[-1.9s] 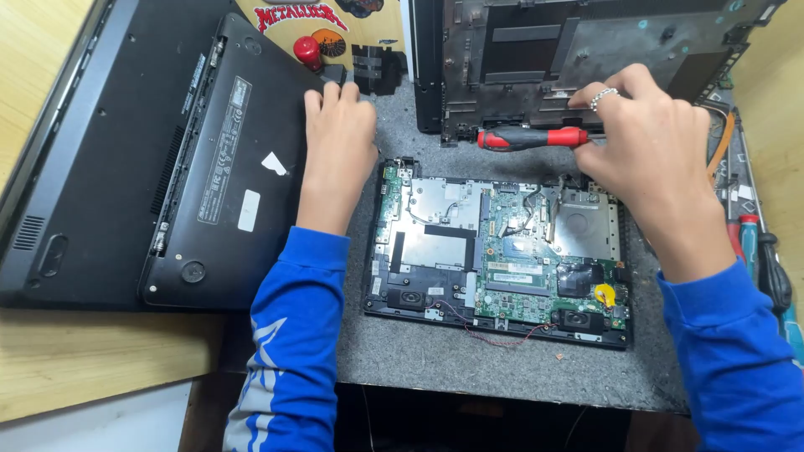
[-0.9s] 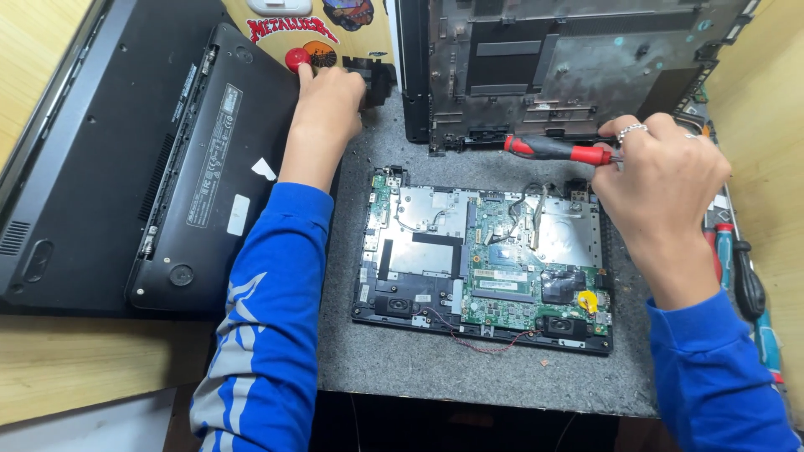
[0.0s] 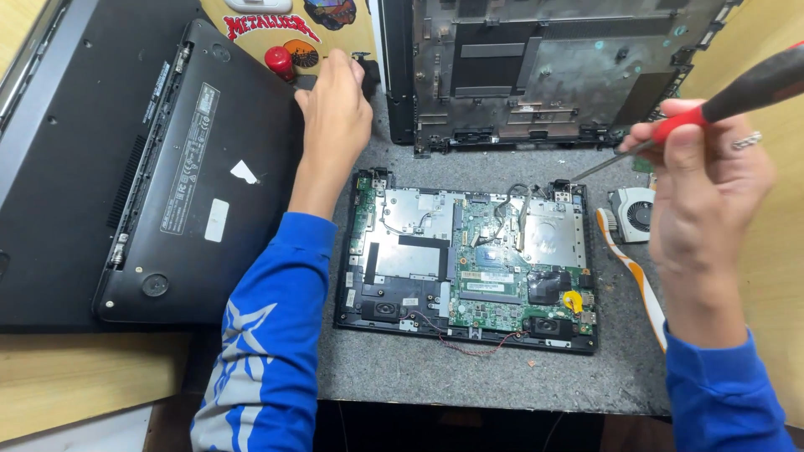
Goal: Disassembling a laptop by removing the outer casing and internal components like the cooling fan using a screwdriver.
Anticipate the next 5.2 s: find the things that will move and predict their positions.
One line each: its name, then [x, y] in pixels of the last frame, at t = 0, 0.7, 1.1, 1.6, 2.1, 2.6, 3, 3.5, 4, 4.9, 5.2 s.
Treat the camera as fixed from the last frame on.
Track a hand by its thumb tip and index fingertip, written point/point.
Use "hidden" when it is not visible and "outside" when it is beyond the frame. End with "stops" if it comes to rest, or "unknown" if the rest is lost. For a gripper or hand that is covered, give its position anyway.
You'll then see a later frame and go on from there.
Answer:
red and black screwdriver: [688, 122] [628, 169] [662, 173] [561, 241] [588, 251] [560, 238] [552, 241] [553, 240] [579, 235] [687, 173] [666, 183]
left hand: [338, 91]/[357, 84] [471, 182]/[478, 208] [487, 198]/[495, 210] [520, 226]/[528, 248] [521, 257]/[519, 258] [517, 266]/[511, 251] [509, 263]/[499, 252] [514, 270]/[522, 263] [527, 267]/[524, 258] [519, 253]/[537, 260] [536, 255]/[538, 258]
right hand: [683, 126]/[672, 108] [615, 168]/[634, 155] [670, 166]/[650, 157] [523, 248]/[541, 244] [565, 263]/[617, 275] [537, 256]/[588, 254] [529, 259]/[581, 256] [531, 265]/[560, 267] [548, 245]/[580, 261] [710, 147]/[659, 177] [688, 155]/[640, 184]

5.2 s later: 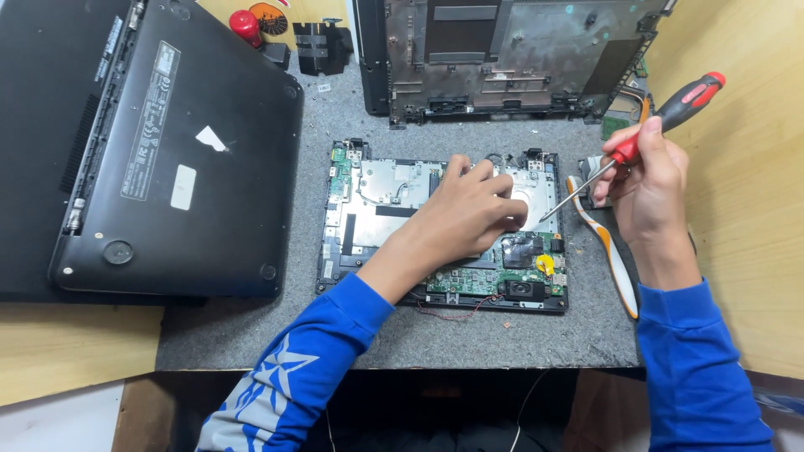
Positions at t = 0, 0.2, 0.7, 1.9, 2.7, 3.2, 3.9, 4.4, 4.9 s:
red and black screwdriver: [633, 146] [626, 148] [621, 149] [635, 148] [678, 163] [683, 163] [673, 162] [671, 162] [676, 157]
left hand: [511, 221]/[513, 224] [520, 218]/[514, 214] [526, 199]/[499, 211] [518, 207]/[532, 200] [561, 235]/[576, 222] [558, 233]/[572, 234] [557, 230]/[565, 232] [557, 231]/[560, 232] [559, 228]/[556, 236]
right hand: [653, 117]/[609, 148] [642, 121]/[602, 150] [637, 121]/[597, 150] [644, 134]/[627, 136] [657, 160]/[653, 160] [683, 146]/[677, 152] [676, 144]/[672, 149] [675, 141]/[669, 148] [673, 147]/[665, 150]

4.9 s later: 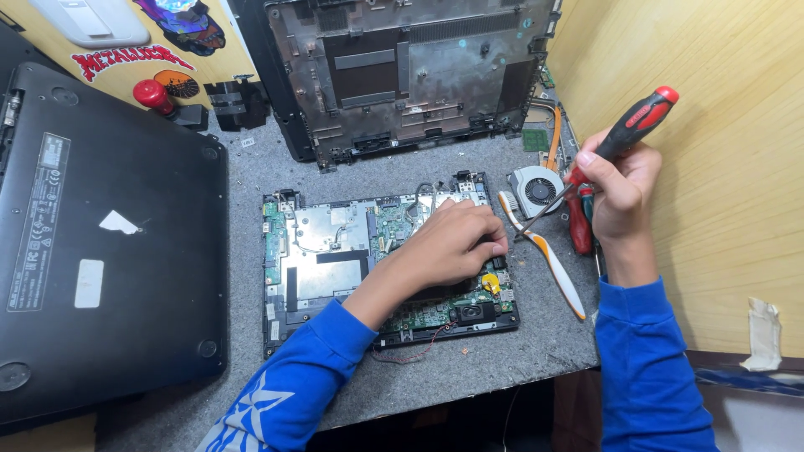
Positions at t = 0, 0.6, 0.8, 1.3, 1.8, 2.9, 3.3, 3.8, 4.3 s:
red and black screwdriver: [587, 167] [590, 167] [590, 168] [581, 180] [577, 184] [578, 184] [577, 185] [579, 194] [552, 222]
left hand: [498, 248]/[497, 255] [494, 245]/[491, 253] [492, 245]/[492, 252] [501, 247]/[499, 251] [497, 246]/[503, 250] [494, 251]/[502, 249] [493, 251]/[499, 249] [485, 251]/[501, 251] [519, 246]/[506, 254]
right hand: [582, 158]/[577, 161] [583, 160]/[579, 161] [583, 159]/[579, 162] [578, 176]/[578, 169] [573, 182]/[571, 176] [575, 182]/[572, 178] [571, 183]/[569, 178] [554, 199]/[566, 195] [510, 229]/[535, 220]

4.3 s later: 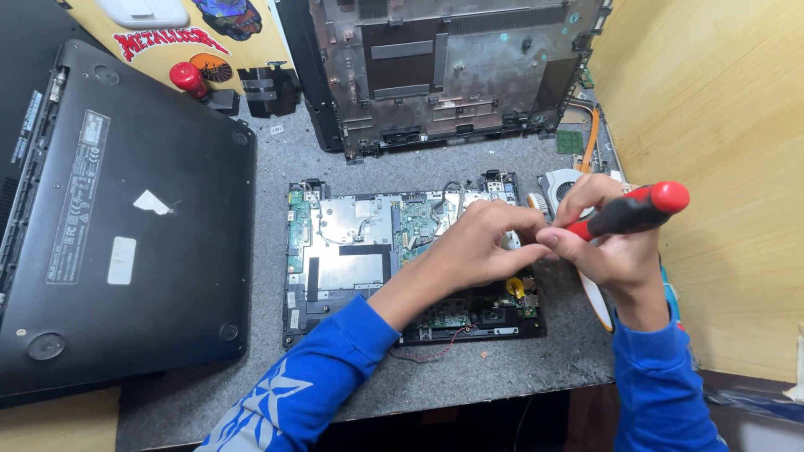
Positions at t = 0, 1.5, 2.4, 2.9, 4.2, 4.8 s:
left hand: [550, 249]/[536, 257] [555, 265]/[549, 247] [546, 250]/[551, 247] [549, 253]/[560, 241] [553, 260]/[557, 254] [553, 256]/[563, 246]
right hand: [541, 231]/[569, 224] [580, 246]/[570, 230] [599, 245]/[559, 233] [600, 237]/[558, 214] [588, 255]/[563, 209] [590, 242]/[554, 211]

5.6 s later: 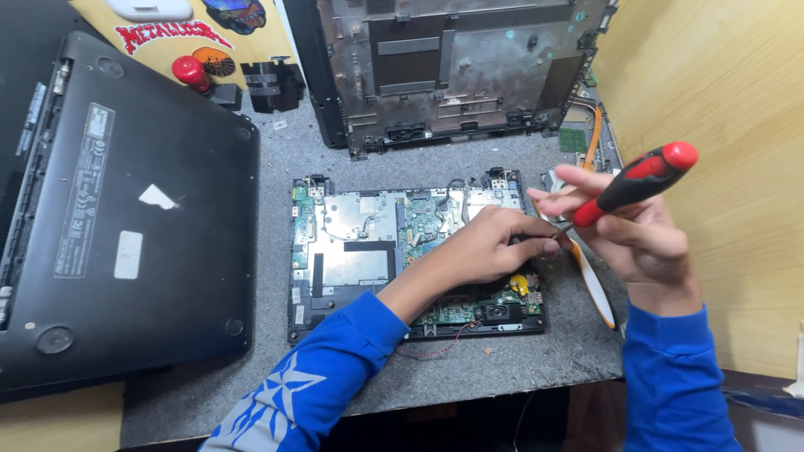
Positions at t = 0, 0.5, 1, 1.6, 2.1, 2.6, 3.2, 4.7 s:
red and black screwdriver: [593, 210] [606, 203] [638, 166] [641, 165] [636, 164] [619, 166] [615, 172] [626, 173]
left hand: [555, 246]/[569, 247] [553, 244]/[572, 241] [223, 113]/[244, 126] [269, 144]/[269, 139] [273, 115]/[263, 121] [403, 162]/[404, 178] [500, 247]/[497, 253] [511, 309]/[515, 313]
right hand: [602, 228]/[562, 171] [579, 222]/[617, 202] [654, 157]/[649, 143] [652, 151]/[646, 144] [650, 155]/[647, 144] [627, 153]/[633, 147] [621, 153]/[638, 151] [634, 149]/[638, 155]

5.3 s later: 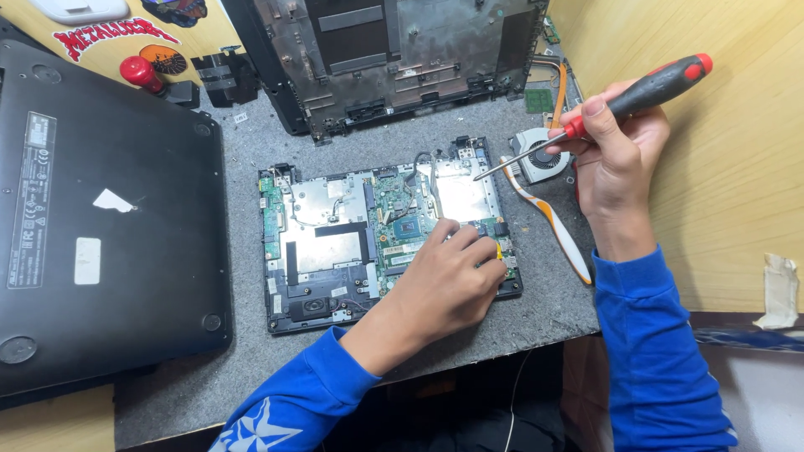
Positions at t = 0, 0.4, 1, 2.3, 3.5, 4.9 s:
red and black screwdriver: [583, 126] [581, 128] [580, 128] [603, 127] [626, 279] [577, 250]
left hand: [498, 267]/[482, 281] [503, 276]/[490, 278] [502, 278]/[493, 278] [504, 284]/[500, 279] [497, 281]/[501, 280] [512, 278]/[521, 266]
right hand: [588, 99]/[596, 104] [586, 102]/[592, 106] [584, 103]/[595, 103] [606, 97]/[622, 101] [623, 262]/[659, 263] [539, 238]/[571, 253]

